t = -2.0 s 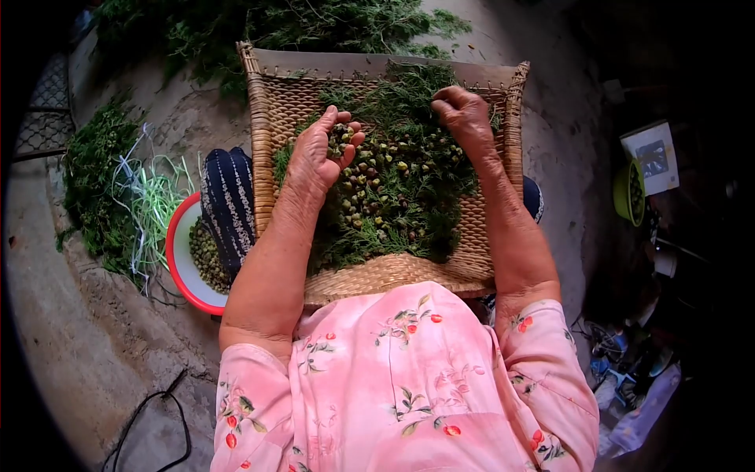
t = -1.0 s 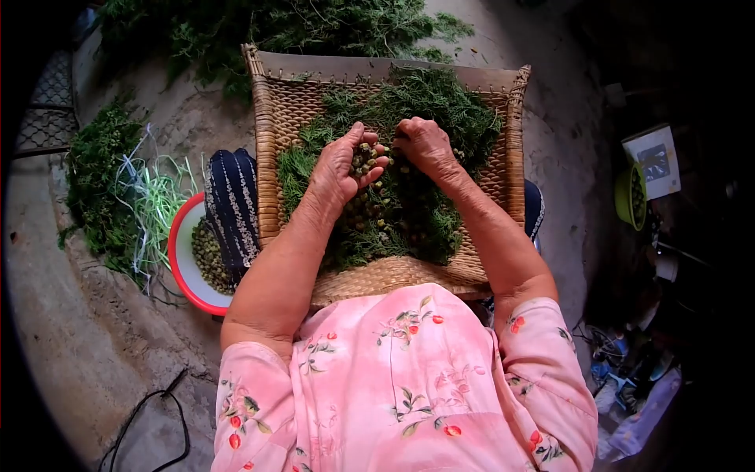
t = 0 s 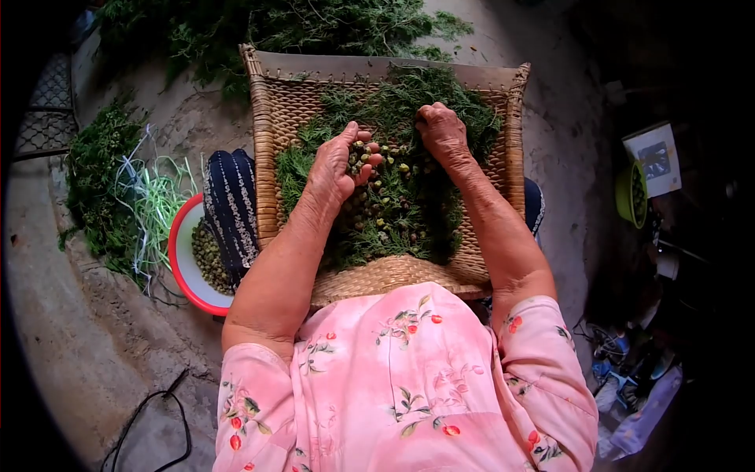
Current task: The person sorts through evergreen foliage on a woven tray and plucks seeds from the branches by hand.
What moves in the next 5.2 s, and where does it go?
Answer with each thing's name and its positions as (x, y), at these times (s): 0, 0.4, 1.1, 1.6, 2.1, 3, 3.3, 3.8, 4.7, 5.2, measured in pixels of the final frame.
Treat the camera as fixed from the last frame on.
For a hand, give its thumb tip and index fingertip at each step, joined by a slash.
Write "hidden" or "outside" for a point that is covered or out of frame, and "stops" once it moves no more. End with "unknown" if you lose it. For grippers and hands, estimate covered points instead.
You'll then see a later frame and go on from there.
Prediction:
handful of green cypress seeds: (359, 157) (360, 157) (361, 157) (350, 152) (347, 147) (331, 138) (308, 128) stops
left hand: (352, 120)/(367, 135) (355, 120)/(368, 133) (351, 116)/(369, 133) (340, 114)/(357, 126) (338, 110)/(355, 124) (323, 100)/(339, 113) (293, 92)/(309, 101) (291, 98)/(308, 102) (291, 97)/(308, 105) (295, 97)/(314, 104)
right hand: (420, 122)/(420, 115) (390, 129)/(385, 117) (377, 133)/(378, 125) (390, 151)/(388, 142) (376, 134)/(374, 122) (371, 123)/(371, 116) (363, 135)/(366, 126) (354, 136)/(354, 129) (346, 107)/(343, 103) (349, 124)/(344, 116)

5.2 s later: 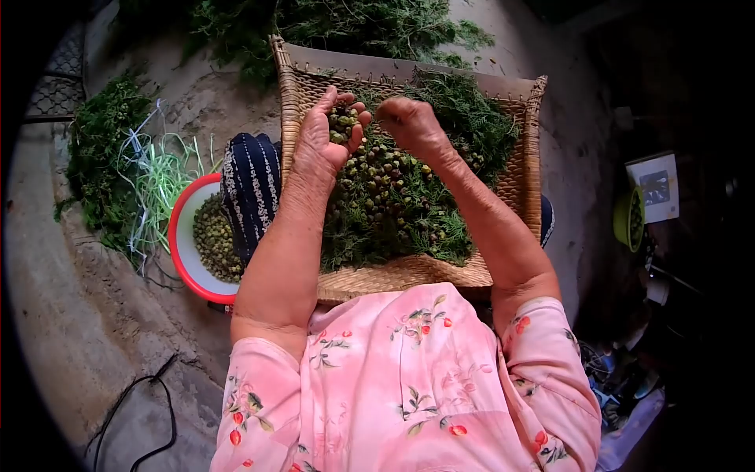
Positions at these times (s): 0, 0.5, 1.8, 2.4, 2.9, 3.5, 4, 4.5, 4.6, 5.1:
handful of green cypress seeds: (342, 124) (345, 119) (344, 119) (350, 127) (349, 125) (367, 139) (387, 144) hidden hidden hidden
left hand: (332, 87)/(350, 97) (334, 87)/(348, 95) (340, 87)/(348, 94) (336, 87)/(355, 100) (341, 88)/(356, 99) (362, 102)/(376, 115) (382, 110)/(393, 117) (428, 125)/(421, 114) (435, 126)/(422, 109) (475, 165)/(461, 135)
right hand: (382, 122)/(377, 113) (377, 154)/(371, 144) (392, 123)/(396, 112) (365, 102)/(369, 94) (398, 159)/(390, 150) (401, 135)/(405, 127) (423, 106)/(413, 107) (419, 108)/(391, 107) (420, 111)/(391, 109) (440, 122)/(419, 125)

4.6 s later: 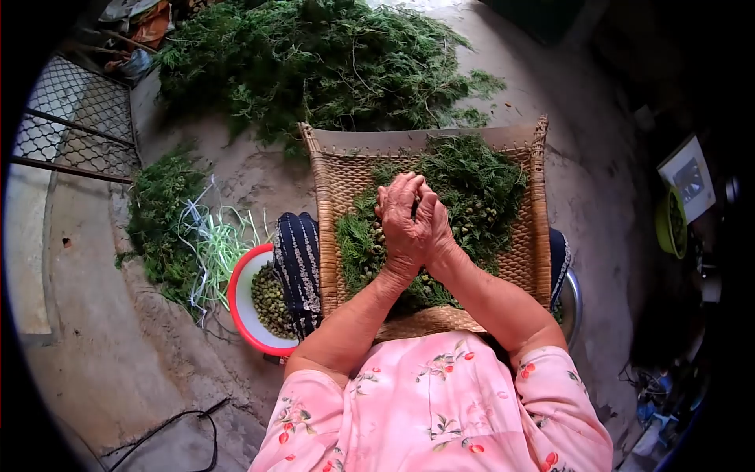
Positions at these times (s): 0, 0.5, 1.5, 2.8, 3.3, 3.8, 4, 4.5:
left hand: (430, 193)/(419, 181) (464, 220)/(449, 198) (393, 198)/(378, 188) (357, 188)/(359, 186) (372, 200)/(374, 198) (390, 237)/(390, 222) (376, 216)/(379, 206) (361, 197)/(350, 178)
right hand: (421, 181)/(399, 183) (443, 187)/(426, 192) (590, 273)/(586, 272) (380, 273)/(366, 261) (432, 214)/(427, 205) (422, 231)/(415, 210) (427, 227)/(420, 218) (431, 200)/(421, 191)

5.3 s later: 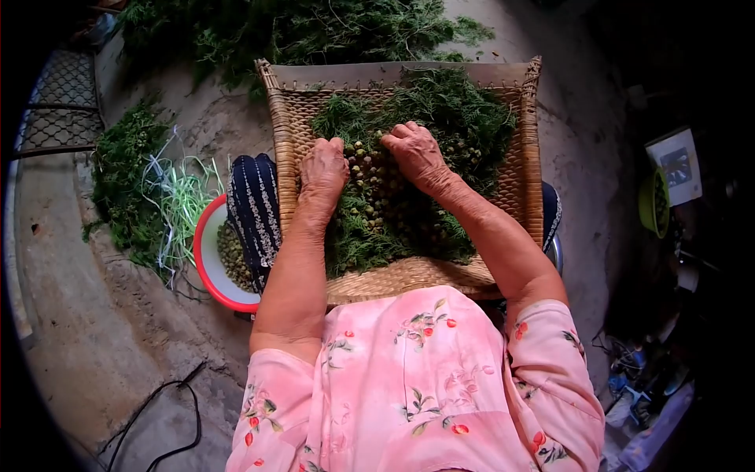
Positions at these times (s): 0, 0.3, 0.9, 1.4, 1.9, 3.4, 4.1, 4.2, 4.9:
handful of green cypress seeds: hidden hidden hidden hidden hidden (365, 169) (346, 162) stops
left hand: (343, 159)/(335, 154) (349, 148)/(346, 144) (344, 136)/(347, 128) (355, 161)/(347, 157) (357, 161)/(347, 158) (363, 136)/(368, 143) (341, 137)/(344, 140) (341, 137)/(344, 140) (344, 135)/(350, 140)
right hand: (399, 147)/(387, 140) (405, 131)/(399, 125) (397, 157)/(397, 148) (407, 121)/(402, 121) (383, 157)/(382, 155) (373, 130)/(366, 130) (375, 182)/(370, 176) (376, 182)/(372, 178) (371, 153)/(373, 146)

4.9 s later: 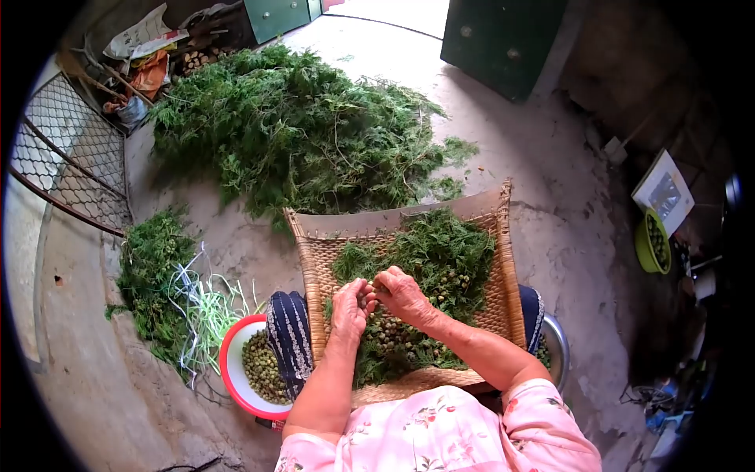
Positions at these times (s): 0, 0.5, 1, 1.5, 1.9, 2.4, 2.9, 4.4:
left hand: (358, 276)/(362, 280) (348, 276)/(353, 279) (353, 278)/(358, 281) (341, 270)/(351, 277) (344, 272)/(349, 276) (345, 273)/(351, 277) (349, 274)/(353, 278) (362, 267)/(384, 285)
right hand: (379, 291)/(380, 285) (383, 296)/(377, 286) (393, 289)/(387, 282) (374, 290)/(367, 271) (376, 303)/(372, 296) (377, 307)/(376, 302) (392, 299)/(388, 295) (378, 286)/(375, 285)

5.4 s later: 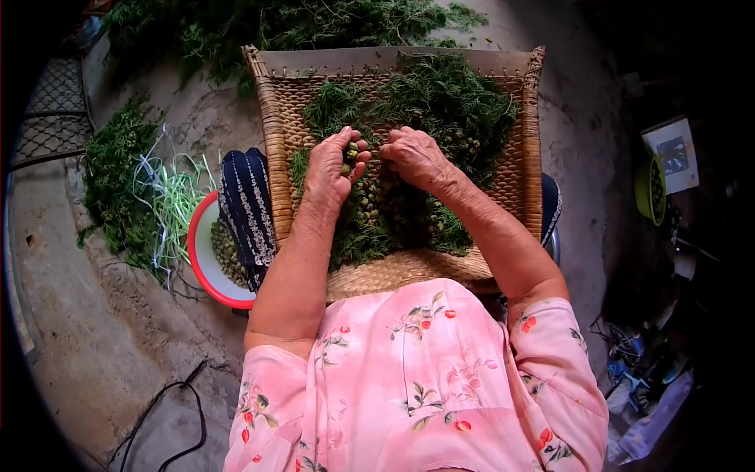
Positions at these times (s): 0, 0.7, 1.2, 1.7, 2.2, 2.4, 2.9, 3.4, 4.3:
left hand: (346, 127)/(355, 133) (351, 122)/(366, 136) (355, 119)/(372, 137) (355, 123)/(366, 135) (336, 119)/(344, 129) (335, 119)/(343, 130) (343, 121)/(352, 132) (348, 117)/(365, 132) (350, 111)/(379, 128)
right hand: (396, 161)/(388, 158) (403, 155)/(399, 147) (383, 134)/(381, 125) (419, 161)/(410, 151) (404, 128)/(402, 117) (410, 126)/(403, 116) (396, 160)/(387, 153) (373, 138)/(374, 127) (413, 100)/(407, 97)

